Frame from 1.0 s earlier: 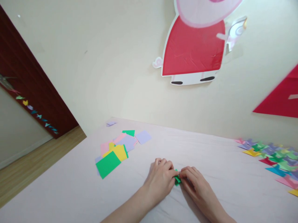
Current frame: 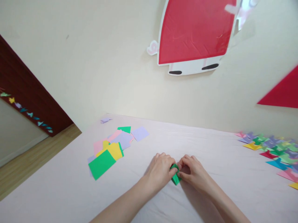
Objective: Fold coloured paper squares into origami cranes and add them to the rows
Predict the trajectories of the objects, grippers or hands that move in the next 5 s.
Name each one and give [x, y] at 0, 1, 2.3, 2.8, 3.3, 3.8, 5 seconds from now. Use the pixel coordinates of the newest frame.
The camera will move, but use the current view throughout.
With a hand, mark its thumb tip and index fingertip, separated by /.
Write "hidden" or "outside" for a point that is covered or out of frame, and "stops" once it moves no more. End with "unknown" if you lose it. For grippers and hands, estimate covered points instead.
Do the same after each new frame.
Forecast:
green folded origami paper: [175, 175] [175, 175] [176, 163] [179, 166] [177, 165] stops
left hand: [176, 168]/[175, 171] [175, 163]/[174, 169] [174, 166]/[175, 155] [180, 168]/[180, 162] [177, 163]/[176, 160] [180, 162]/[178, 165] [183, 192]/[175, 165]
right hand: [182, 172]/[179, 171] [179, 170]/[179, 172] [178, 162]/[176, 162] [178, 161]/[176, 164] [180, 160]/[181, 163] [181, 157]/[184, 166] [186, 162]/[179, 152]

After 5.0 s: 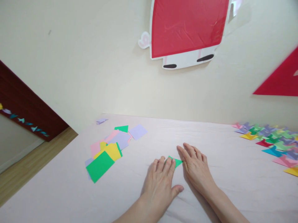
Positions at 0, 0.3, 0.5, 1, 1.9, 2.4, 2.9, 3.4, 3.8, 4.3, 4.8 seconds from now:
right hand: [185, 157]/[178, 148] [182, 156]/[177, 148] [177, 159]/[172, 149] [178, 158]/[171, 149] [178, 155]/[174, 153] [181, 163]/[174, 163] [180, 165]/[176, 168] [179, 165]/[175, 166] [181, 159]/[178, 162] [178, 159]/[178, 164] [178, 161]/[176, 160]

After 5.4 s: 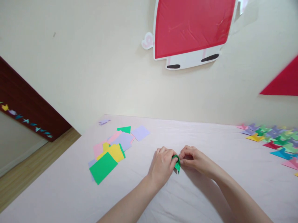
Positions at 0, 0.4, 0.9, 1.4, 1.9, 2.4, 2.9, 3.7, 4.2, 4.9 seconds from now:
green folded origami paper: [176, 164] [176, 163] [175, 163] [177, 156] [179, 160] stops
left hand: [176, 159]/[176, 160] [175, 156]/[177, 158] [176, 157]/[177, 160] [176, 160]/[176, 149] [176, 162]/[179, 152] [171, 160]/[174, 154] [177, 175]/[177, 159] [185, 177]/[177, 158] [187, 180]/[179, 158] [186, 181]/[181, 160]
right hand: [180, 160]/[182, 164] [179, 158]/[180, 161] [177, 160]/[179, 163] [181, 155]/[184, 160] [180, 158]/[177, 158] [178, 156]/[174, 159] [180, 154]/[179, 159] [180, 154]/[183, 162] [181, 153]/[183, 161] [182, 153]/[184, 159]

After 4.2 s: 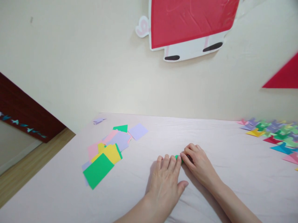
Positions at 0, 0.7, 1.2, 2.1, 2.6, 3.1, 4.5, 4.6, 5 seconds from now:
left hand: [188, 180]/[179, 158] [187, 181]/[181, 159] [188, 182]/[181, 160] [195, 184]/[180, 157] [182, 186]/[168, 157] [193, 189]/[181, 160] [179, 164]/[176, 156] [179, 163]/[176, 156] [181, 164]/[178, 159]
right hand: [181, 152]/[183, 160] [182, 151]/[184, 158] [184, 152]/[186, 145] [184, 154]/[180, 142] [185, 153]/[180, 142] [183, 152]/[182, 141] [185, 159]/[181, 161] stops

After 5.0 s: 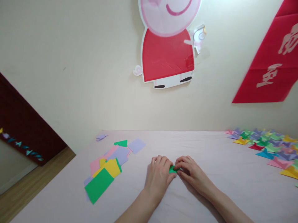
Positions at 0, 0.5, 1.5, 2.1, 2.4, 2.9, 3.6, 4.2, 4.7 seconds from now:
green folded origami paper: [173, 170] [175, 169] [175, 169] [177, 172] [173, 166] [175, 160] [174, 167] stops
left hand: [176, 175]/[173, 169] [173, 168]/[173, 169] [174, 167]/[173, 170] [177, 168]/[174, 172] [172, 165]/[170, 169] [172, 164]/[173, 165] [176, 165]/[175, 171] [174, 165]/[175, 171] [173, 164]/[173, 171]
right hand: [180, 171]/[175, 172] [179, 169]/[174, 169] [179, 165]/[179, 169] [177, 165]/[179, 171] [184, 159]/[185, 165] [177, 162]/[176, 165] [177, 163]/[178, 167] stops

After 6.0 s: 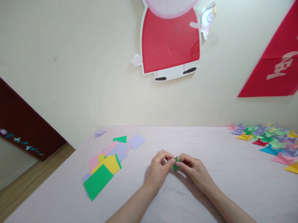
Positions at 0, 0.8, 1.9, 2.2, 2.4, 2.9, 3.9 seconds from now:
green folded origami paper: [176, 164] [179, 163] [183, 165] [183, 165] [183, 163] [182, 158] [180, 160]
left hand: [174, 160]/[175, 163] [176, 161]/[176, 164] [179, 165]/[179, 170] [179, 166]/[180, 169] [181, 165]/[181, 169] [178, 163]/[177, 169] [176, 160]/[177, 163]
right hand: [175, 162]/[177, 168] [177, 160]/[181, 167] [180, 158]/[183, 164] [182, 156]/[183, 161] [183, 155]/[183, 159] [181, 156]/[183, 161] [179, 158]/[178, 161]

